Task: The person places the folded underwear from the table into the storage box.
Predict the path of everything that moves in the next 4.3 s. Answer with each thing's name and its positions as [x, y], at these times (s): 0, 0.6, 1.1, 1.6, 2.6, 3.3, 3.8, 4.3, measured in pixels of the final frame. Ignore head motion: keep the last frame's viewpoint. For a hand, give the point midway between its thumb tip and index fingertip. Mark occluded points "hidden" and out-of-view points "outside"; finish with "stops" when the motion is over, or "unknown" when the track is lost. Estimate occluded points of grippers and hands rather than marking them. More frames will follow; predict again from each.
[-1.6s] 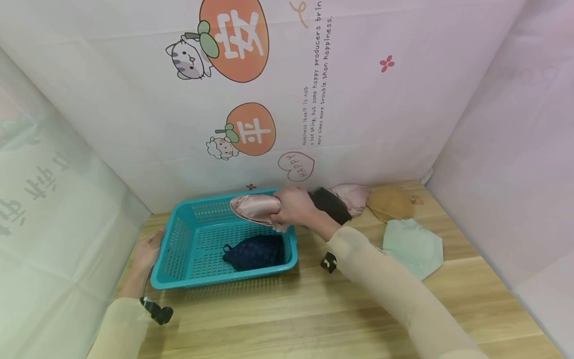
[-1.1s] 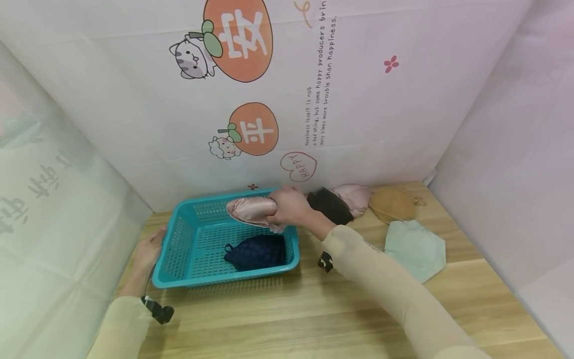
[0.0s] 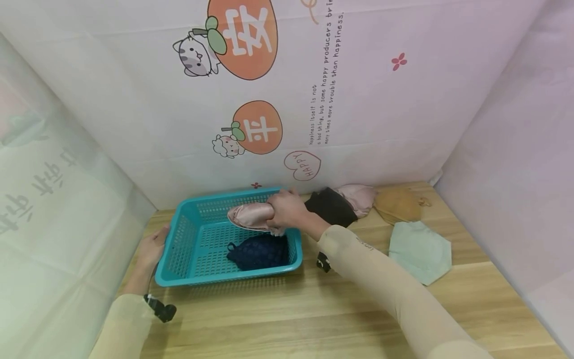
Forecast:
black folded bra: [332, 207] [332, 207] [332, 207] [332, 207] [332, 207] [332, 207] [324, 219] [323, 218]
right hand: [272, 216] [272, 216] [272, 214] [280, 207] [295, 202] [298, 200] [305, 200] [313, 201]

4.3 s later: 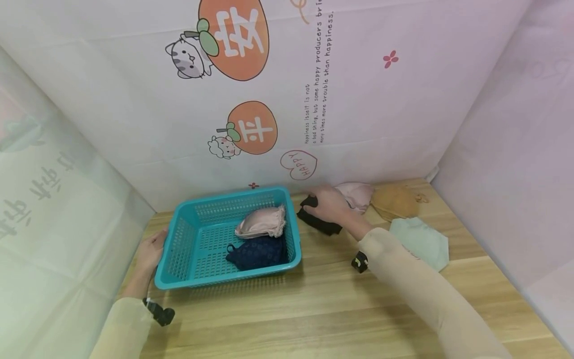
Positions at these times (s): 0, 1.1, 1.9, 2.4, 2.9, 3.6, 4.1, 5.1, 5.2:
right hand: [310, 200] [325, 202] [332, 204] [333, 206] [336, 207] [334, 213] stops

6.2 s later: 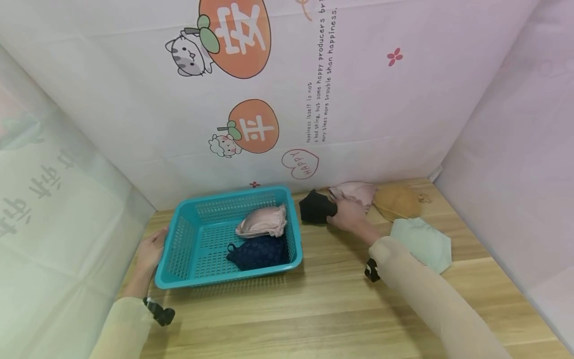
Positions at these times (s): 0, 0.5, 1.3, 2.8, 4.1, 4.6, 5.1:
black folded bra: [318, 207] [318, 205] [316, 197] [302, 192] [284, 197] [276, 204] [270, 208]
right hand: [334, 206] [335, 205] [333, 202] [323, 203] [307, 206] [300, 211] [295, 216]

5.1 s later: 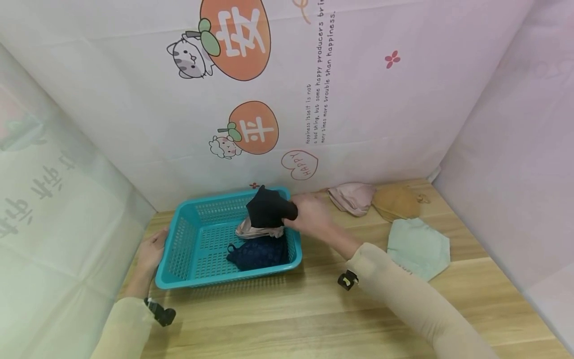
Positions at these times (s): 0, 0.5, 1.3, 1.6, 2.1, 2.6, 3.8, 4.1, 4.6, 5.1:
black folded bra: [270, 208] [264, 212] [253, 218] [248, 221] [239, 226] [232, 231] [216, 241] [214, 243] [208, 247] [204, 249]
right hand: [294, 216] [288, 219] [275, 221] [270, 222] [259, 227] [252, 231] [241, 242] [238, 244] [232, 246] [229, 248]

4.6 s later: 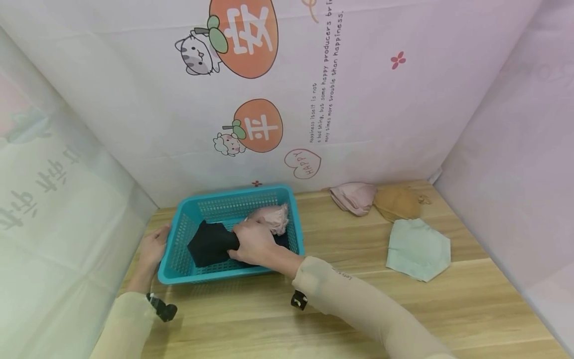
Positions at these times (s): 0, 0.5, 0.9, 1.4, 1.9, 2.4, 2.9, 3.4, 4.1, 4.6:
black folded bra: [212, 243] [208, 245] [205, 247] [202, 250] [209, 254] [211, 254] [213, 254] [221, 254] stops
right hand: [236, 243] [232, 245] [229, 246] [224, 250] [225, 250] [228, 251] [233, 250] [239, 248] [246, 246] [252, 242]

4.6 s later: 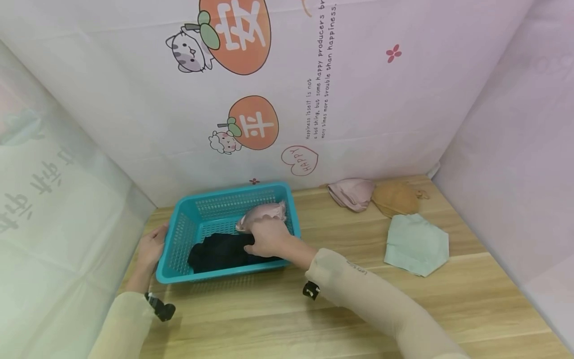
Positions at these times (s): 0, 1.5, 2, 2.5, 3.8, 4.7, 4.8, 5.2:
right hand: [250, 240] [274, 232] [277, 230] [283, 228] [304, 221] [323, 215] [325, 215] [333, 214]

